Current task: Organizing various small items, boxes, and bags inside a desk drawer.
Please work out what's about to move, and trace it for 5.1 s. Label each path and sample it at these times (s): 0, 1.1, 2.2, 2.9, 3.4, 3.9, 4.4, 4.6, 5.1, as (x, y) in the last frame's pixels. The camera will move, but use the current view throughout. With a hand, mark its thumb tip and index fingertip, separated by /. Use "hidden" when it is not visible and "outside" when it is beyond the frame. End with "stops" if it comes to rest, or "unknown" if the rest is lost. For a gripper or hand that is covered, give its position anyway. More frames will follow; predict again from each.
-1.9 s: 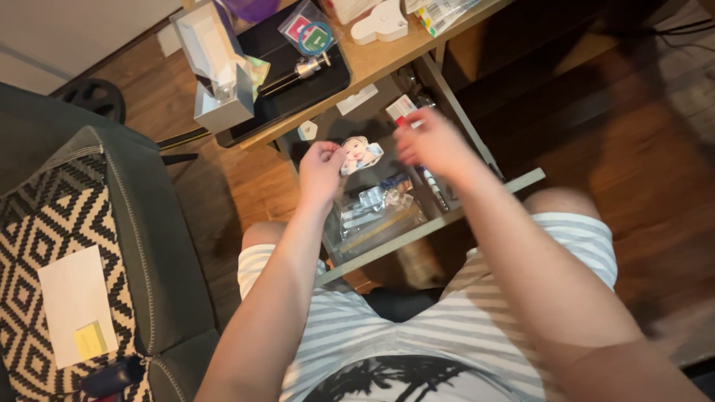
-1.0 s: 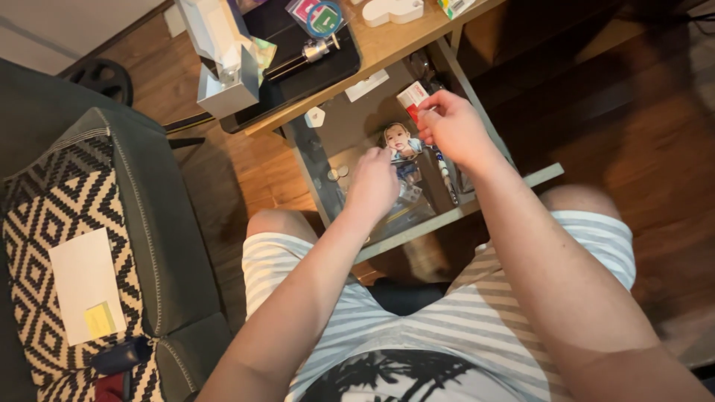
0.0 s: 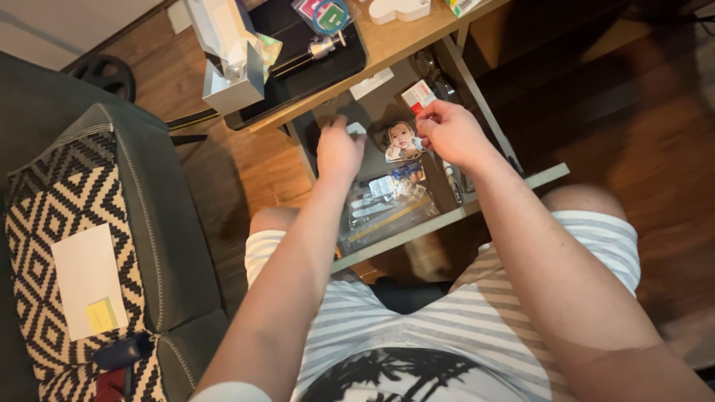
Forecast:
green and white plastic pick: (356, 130) (369, 158) (264, 97) (232, 77) stops
left hand: (361, 136)/(346, 120) (359, 168)/(358, 162) (245, 101)/(245, 97) (327, 166)/(329, 157) (326, 138)/(326, 135) (330, 139)/(335, 130) (352, 154)/(355, 142) (220, 59)/(219, 52) (261, 98)/(265, 94)
right hand: (419, 124)/(416, 123) (384, 151)/(384, 155) (391, 149)/(389, 154) (394, 149)/(391, 152) (393, 148)/(391, 152) (395, 146)/(395, 152) (393, 144)/(391, 148) (396, 144)/(393, 145) (400, 142)/(398, 147)

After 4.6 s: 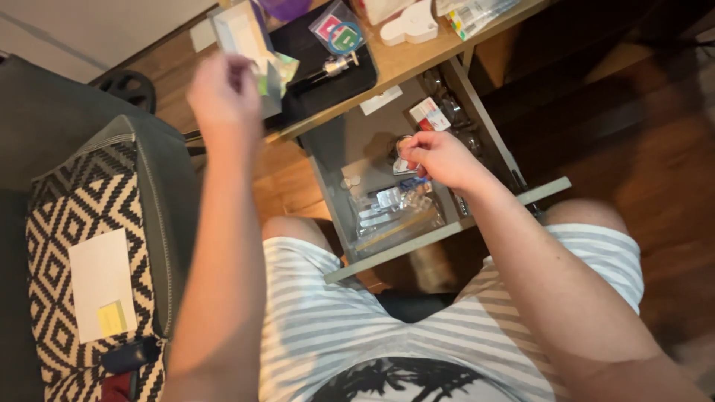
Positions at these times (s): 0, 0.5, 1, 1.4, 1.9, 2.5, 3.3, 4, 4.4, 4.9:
small clear plastic piece: hidden hidden hidden hidden hidden (384, 166) (367, 171) (348, 176) (348, 197) (349, 199)
left hand: (247, 69)/(246, 63) (283, 106)/(286, 102) (347, 133)/(346, 115) (360, 135)/(350, 125) (370, 132)/(366, 131) (379, 173)/(379, 169) (263, 100)/(259, 90) (341, 187)/(338, 169) (338, 208)/(335, 188) (343, 210)/(336, 192)
right hand: (406, 154)/(403, 156) (410, 152)/(408, 158) (411, 148)/(411, 156) (428, 133)/(425, 136) (425, 135)/(424, 139) (394, 161)/(388, 171) (392, 166)/(384, 170) (355, 197)/(356, 170) (364, 209)/(360, 187) (369, 201)/(362, 194)

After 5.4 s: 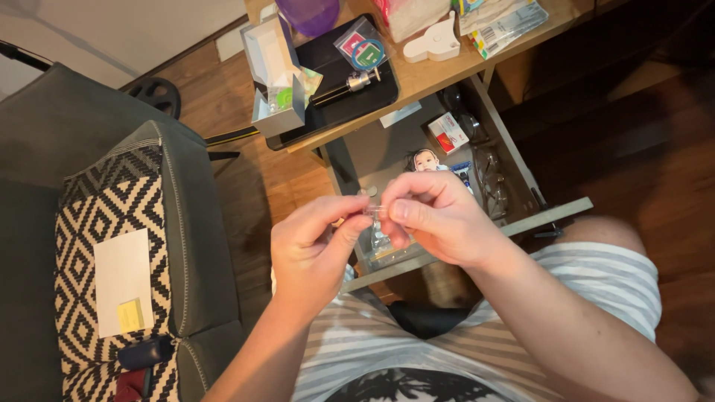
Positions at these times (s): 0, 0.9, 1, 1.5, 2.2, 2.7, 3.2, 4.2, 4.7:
black and white rectangular sticker: (400, 114) (400, 114) (400, 114) (400, 114) (397, 125) (402, 158) (400, 188) (399, 175) (388, 173)
left hand: (367, 220)/(363, 203) (265, 97)/(265, 96) (277, 95)/(277, 91) (390, 148)/(396, 120) (391, 141)/(373, 140) (374, 171)/(375, 166) (364, 188)/(368, 183) (365, 185)/(370, 170) (344, 174)/(353, 165)
right hand: (399, 208)/(389, 212) (456, 137)/(446, 137) (468, 128)/(459, 130) (459, 136)/(454, 140) (458, 136)/(454, 144) (432, 158)/(427, 161) (412, 173)/(404, 170) (416, 161)/(411, 154) (422, 156)/(411, 163)

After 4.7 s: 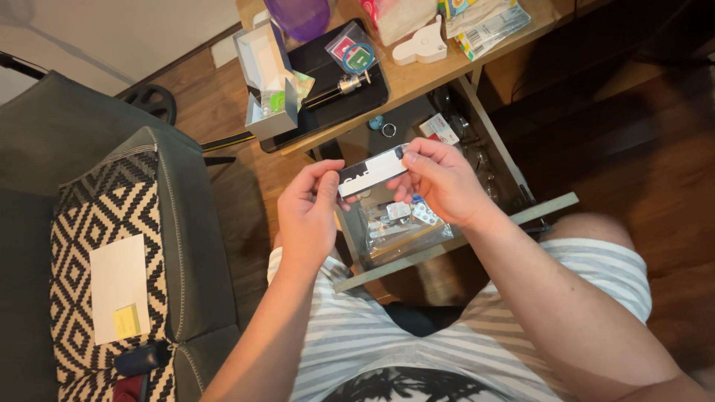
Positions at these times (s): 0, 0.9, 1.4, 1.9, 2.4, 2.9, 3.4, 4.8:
black and white rectangular sticker: (373, 171) (361, 169) (403, 190) (433, 159) stops
teal ball keychain: (381, 125) (381, 125) (381, 125) (381, 125) (394, 124) (411, 129) (418, 124) (418, 124)
left hand: (335, 175)/(343, 166) (334, 184)/(334, 181) (376, 183)/(381, 180) (381, 142)/(382, 112) (393, 134)/(388, 118) (410, 133)/(402, 127) (376, 139)/(352, 123) (366, 144)/(356, 119)
right hand: (410, 156)/(400, 163) (480, 102)/(468, 113) (504, 94)/(494, 105) (492, 107)/(483, 117) (484, 109)/(475, 121) stops

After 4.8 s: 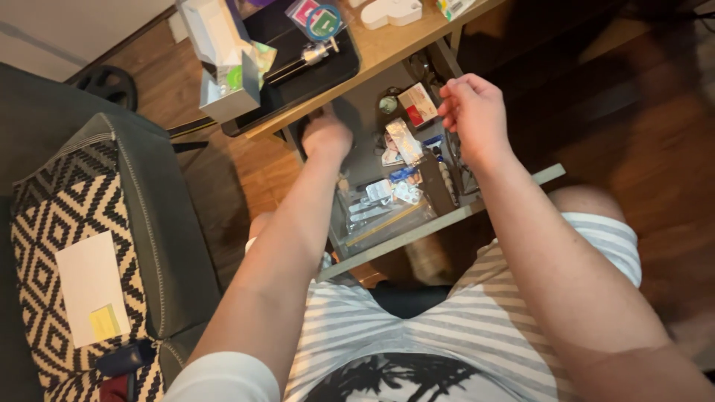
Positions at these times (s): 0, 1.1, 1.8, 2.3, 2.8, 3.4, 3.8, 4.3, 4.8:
left hand: (337, 126)/(325, 100) (340, 117)/(341, 111) (353, 93)/(357, 78) (351, 104)/(356, 79) (353, 106)/(350, 101) (355, 101)/(355, 102) (354, 111)/(353, 101) (367, 152)/(366, 153) (351, 175)/(346, 171)
right hand: (451, 81)/(445, 95) (450, 79)/(444, 94) (449, 82)/(442, 98) (451, 83)/(443, 97) (449, 83)/(442, 98) (447, 85)/(441, 100) (446, 84)/(440, 98) (440, 89)/(435, 101) (380, 166)/(376, 159)

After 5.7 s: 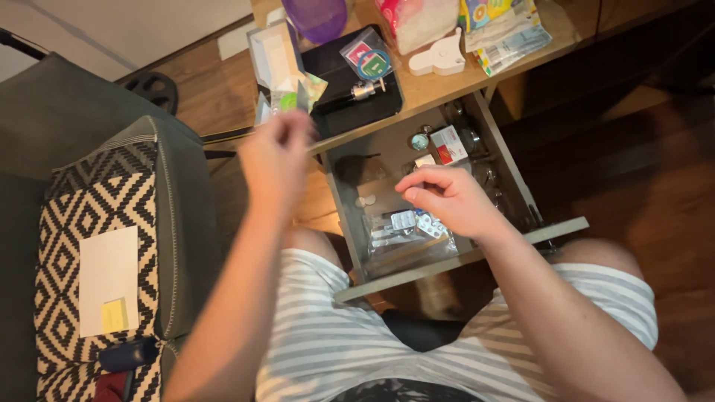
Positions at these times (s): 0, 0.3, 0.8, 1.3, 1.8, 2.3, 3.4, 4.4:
left hand: (302, 119)/(304, 120) (278, 94)/(279, 90) (352, 196)/(355, 178) (374, 223)/(379, 205) (377, 224)/(377, 210) (271, 103)/(273, 100) (367, 178)/(370, 174) (385, 179)/(384, 168)
right hand: (409, 196)/(400, 192) (413, 195)/(403, 192) (414, 188)/(405, 187) (416, 187)/(407, 187) (415, 186)/(406, 186) (416, 189)/(408, 189) (462, 148)/(452, 150) (410, 185)/(408, 180)

